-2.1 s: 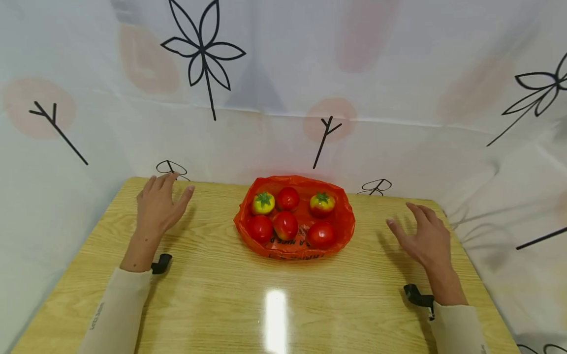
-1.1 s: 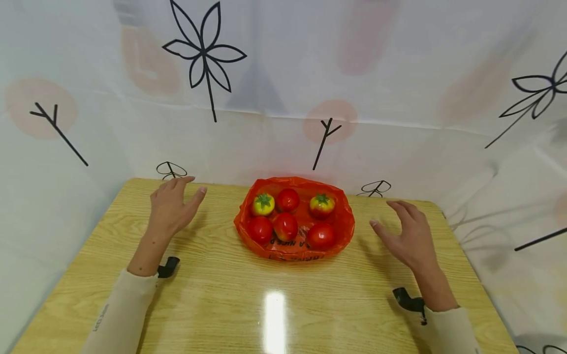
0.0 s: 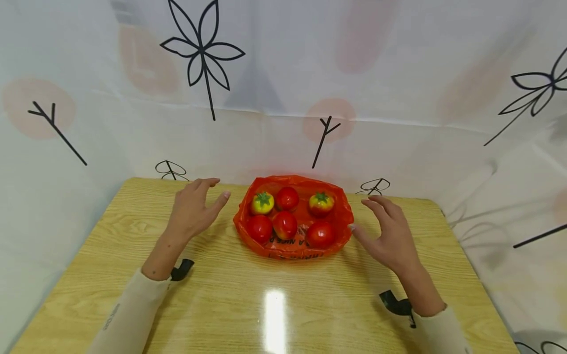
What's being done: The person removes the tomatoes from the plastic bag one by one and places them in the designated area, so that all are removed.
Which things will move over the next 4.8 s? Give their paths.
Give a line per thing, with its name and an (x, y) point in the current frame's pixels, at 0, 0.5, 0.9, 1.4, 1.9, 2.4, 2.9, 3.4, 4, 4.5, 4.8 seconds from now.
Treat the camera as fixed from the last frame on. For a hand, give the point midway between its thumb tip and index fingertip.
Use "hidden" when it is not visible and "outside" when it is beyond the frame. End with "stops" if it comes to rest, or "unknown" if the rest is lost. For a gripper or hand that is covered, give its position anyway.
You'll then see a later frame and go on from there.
red tomato: (321, 234) (321, 234) (321, 234) (321, 234) (319, 234) (318, 234) (321, 226) (332, 213) (357, 202) (369, 200) (371, 202)
left hand: (230, 187) (242, 189) (252, 192) (257, 191) stops
right hand: (367, 216) (349, 219) (332, 225) (323, 229) (321, 234) (319, 236) (321, 226) (334, 212) (360, 201) (373, 198) (374, 200)

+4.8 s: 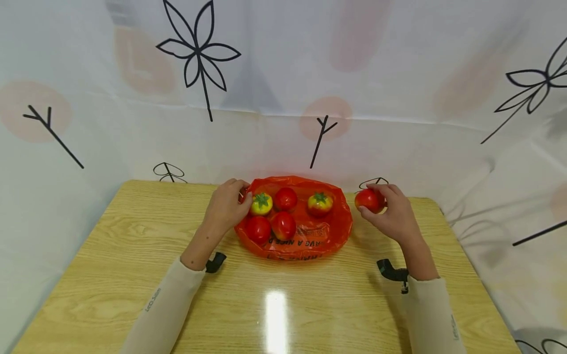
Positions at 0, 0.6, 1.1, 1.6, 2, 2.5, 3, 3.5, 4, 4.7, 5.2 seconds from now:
yellow-red tomato with green stem: (320, 205) (320, 205) (320, 205) (320, 205) (320, 205) (320, 205) (320, 205) (320, 205) (320, 205) (315, 206) (314, 217)
right hand: (372, 199) (374, 203) (369, 206) (369, 207) (369, 203) (366, 198) (349, 201) (323, 211) (310, 217) (314, 214) (316, 220)

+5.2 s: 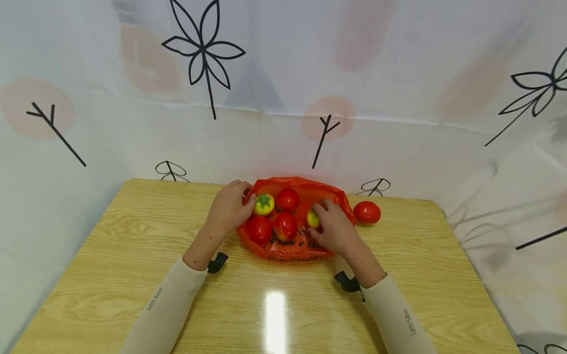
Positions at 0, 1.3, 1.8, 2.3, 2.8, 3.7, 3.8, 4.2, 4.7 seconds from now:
yellow-red tomato with green stem: (316, 217) (350, 204) (368, 201) (383, 200) (394, 205) (396, 213) stops
right hand: (318, 221) (353, 206) (372, 201) (386, 200) (399, 204) (400, 213) (400, 213) (399, 211) (399, 202)

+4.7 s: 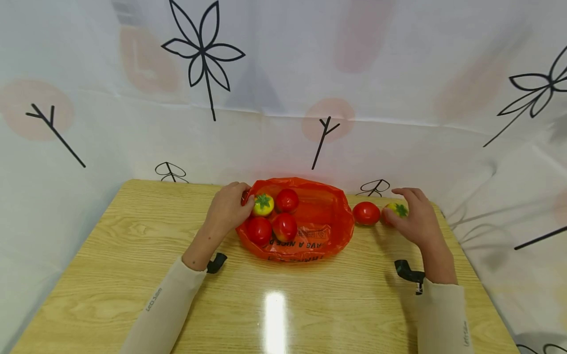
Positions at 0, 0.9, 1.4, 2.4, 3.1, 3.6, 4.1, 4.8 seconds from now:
red tomato: (284, 227) (284, 227) (284, 227) (284, 227) (284, 229) (292, 236) (293, 237) (306, 233)
right hand: (398, 202) (371, 199) (349, 204) (303, 224) (290, 234) (293, 236) (294, 238) (307, 236)

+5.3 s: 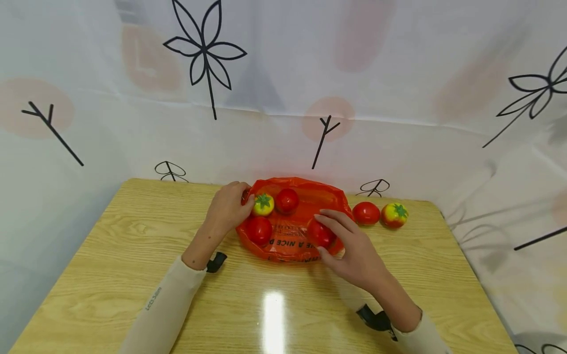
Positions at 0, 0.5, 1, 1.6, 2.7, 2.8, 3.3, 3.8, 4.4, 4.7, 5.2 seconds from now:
red tomato: (322, 231) (342, 232) (361, 233) (371, 229) (370, 236) stops
right hand: (325, 235) (345, 235) (364, 235) (376, 232) (374, 241) (373, 241) (372, 242) (373, 239) (361, 226) (352, 222) (334, 219)

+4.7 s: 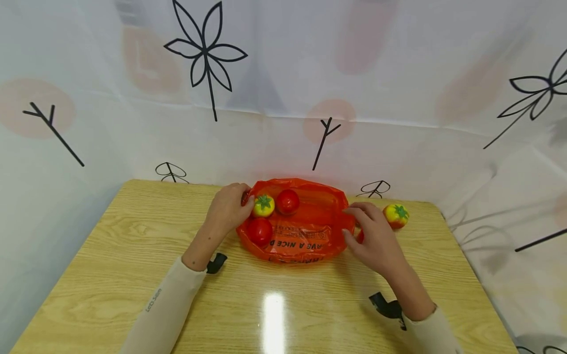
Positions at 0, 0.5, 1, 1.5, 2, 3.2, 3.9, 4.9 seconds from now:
red tomato: (287, 202) (287, 202) (287, 202) (287, 202) (286, 202) (294, 216) (296, 218) (310, 226)
right hand: (353, 223) (334, 220) (320, 216) (308, 212) (298, 209) (294, 219) (296, 218) (310, 226)

